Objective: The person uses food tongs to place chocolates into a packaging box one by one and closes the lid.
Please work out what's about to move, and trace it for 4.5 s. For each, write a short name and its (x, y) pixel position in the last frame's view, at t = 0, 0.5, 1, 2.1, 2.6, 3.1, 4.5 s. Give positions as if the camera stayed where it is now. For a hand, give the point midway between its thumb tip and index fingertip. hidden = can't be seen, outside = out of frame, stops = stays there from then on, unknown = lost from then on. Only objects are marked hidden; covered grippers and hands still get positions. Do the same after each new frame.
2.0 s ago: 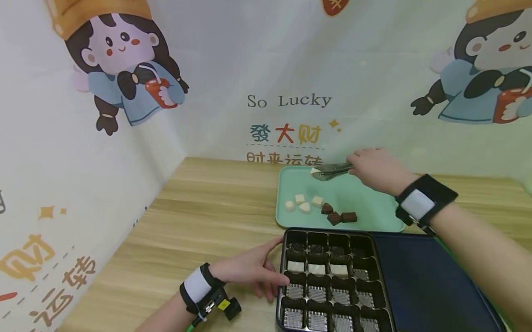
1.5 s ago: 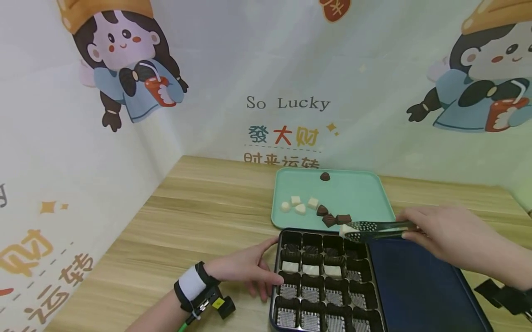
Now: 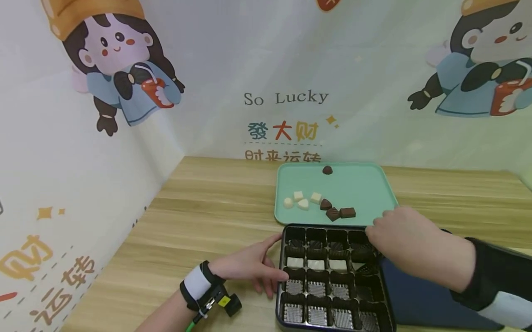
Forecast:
black food tongs: (367, 264) (379, 208) (347, 202) (354, 215) (310, 266) hidden (369, 200)
brown square chocolate: (332, 214) (332, 214) (332, 214) (324, 219) (290, 273) hidden (294, 285)
left hand: (279, 246) (278, 246) (279, 246) (279, 237) (279, 234) stops
right hand: (373, 239) (375, 205) (348, 192) (354, 212) (319, 258) (287, 260) (367, 194)

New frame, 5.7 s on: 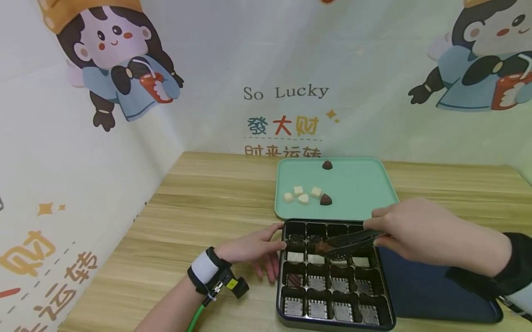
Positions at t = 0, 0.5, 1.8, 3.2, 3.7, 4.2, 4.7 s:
black food tongs: (351, 242) (333, 268) (324, 254) (338, 191) (371, 208) (366, 262) (345, 275)
brown rectangular chocolate: (323, 247) (315, 271) (316, 280) stops
brown heart-shaped chocolate: (326, 199) (326, 199) (326, 199) (326, 198) (342, 216) (342, 271) (337, 278)
right hand: (356, 233) (342, 256) (331, 239) (341, 183) (369, 203) (370, 252) (355, 261)

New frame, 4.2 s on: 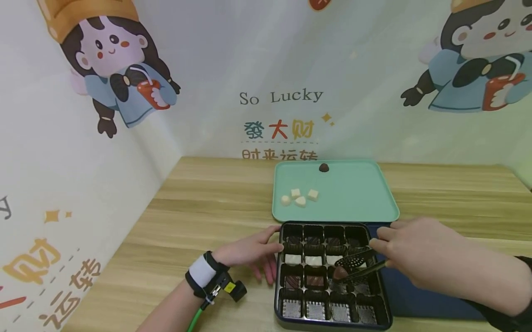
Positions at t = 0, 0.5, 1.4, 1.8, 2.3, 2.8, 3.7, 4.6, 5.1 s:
black food tongs: (362, 263) (342, 276) (353, 238) (347, 172) (336, 169) (334, 167) (377, 201) (376, 274) (366, 280)
brown heart-shaped chocolate: (339, 272) (335, 279) (337, 286) stops
brown round chocolate: (324, 168) (324, 168) (324, 168) (324, 168) (324, 168) (324, 167) (347, 204) (359, 279) (360, 283)
right hand: (366, 253) (352, 262) (356, 228) (346, 178) (333, 174) (333, 173) (381, 198) (384, 259) (368, 263)

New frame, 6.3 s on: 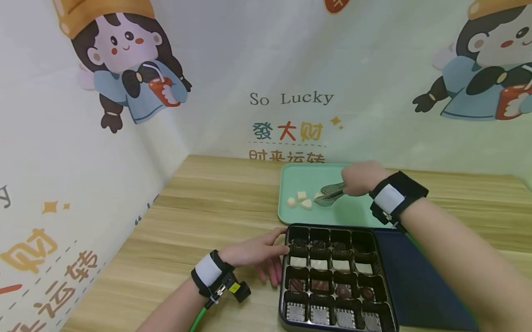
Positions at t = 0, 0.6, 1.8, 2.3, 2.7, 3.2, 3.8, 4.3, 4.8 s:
black food tongs: (332, 194) (342, 199) hidden hidden (328, 241) (330, 196) (321, 198) (350, 211) (347, 284)
white square chocolate: (318, 196) (324, 201) hidden hidden (295, 309) stops
white heart-shaped chocolate: (307, 204) (307, 204) (307, 204) (307, 204) (307, 204) (307, 204) (306, 201) (323, 213) (321, 290)
right hand: (339, 188) (344, 199) (304, 292) (297, 286) (330, 232) (332, 195) (325, 195) (352, 207) (351, 271)

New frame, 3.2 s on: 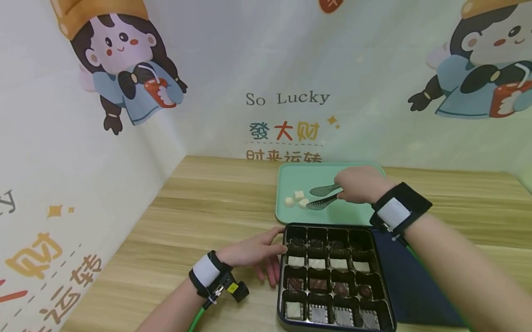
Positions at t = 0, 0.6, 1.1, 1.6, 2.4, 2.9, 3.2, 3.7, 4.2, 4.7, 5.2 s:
black food tongs: (327, 196) (318, 198) (347, 211) (344, 283) (332, 294) (324, 301) (326, 218) (315, 185) (308, 190) (326, 186) (372, 252)
white heart-shaped chocolate: (303, 202) (303, 200) (320, 213) (318, 290) hidden hidden (317, 313) stops
white square chocolate: (299, 195) (299, 195) (299, 195) (299, 195) (299, 195) (299, 195) (299, 195) (299, 195) (297, 194) (310, 190) (342, 255)
right hand: (329, 194) (322, 194) (349, 206) (348, 271) (319, 291) (331, 277) (333, 216) (318, 182) (314, 180) (330, 183) (378, 246)

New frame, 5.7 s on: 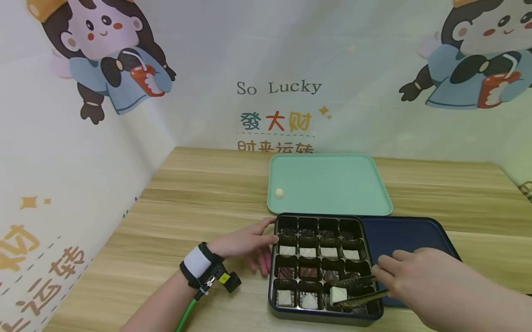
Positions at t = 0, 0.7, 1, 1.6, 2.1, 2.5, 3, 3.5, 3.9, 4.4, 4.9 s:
black food tongs: (363, 290) (351, 292) (346, 293) (311, 187) (292, 185) (296, 185) (367, 230) (393, 286) (375, 296) (363, 301) (361, 299)
white round chocolate: (279, 193) (279, 193) (279, 193) (279, 193) (279, 193) (281, 190) (336, 236) (362, 293) (358, 299) (355, 301) (353, 301)
right hand: (371, 282) (339, 281) (356, 273) (314, 183) (296, 179) (301, 179) (369, 223) (399, 280) (377, 285) (369, 285) (370, 279)

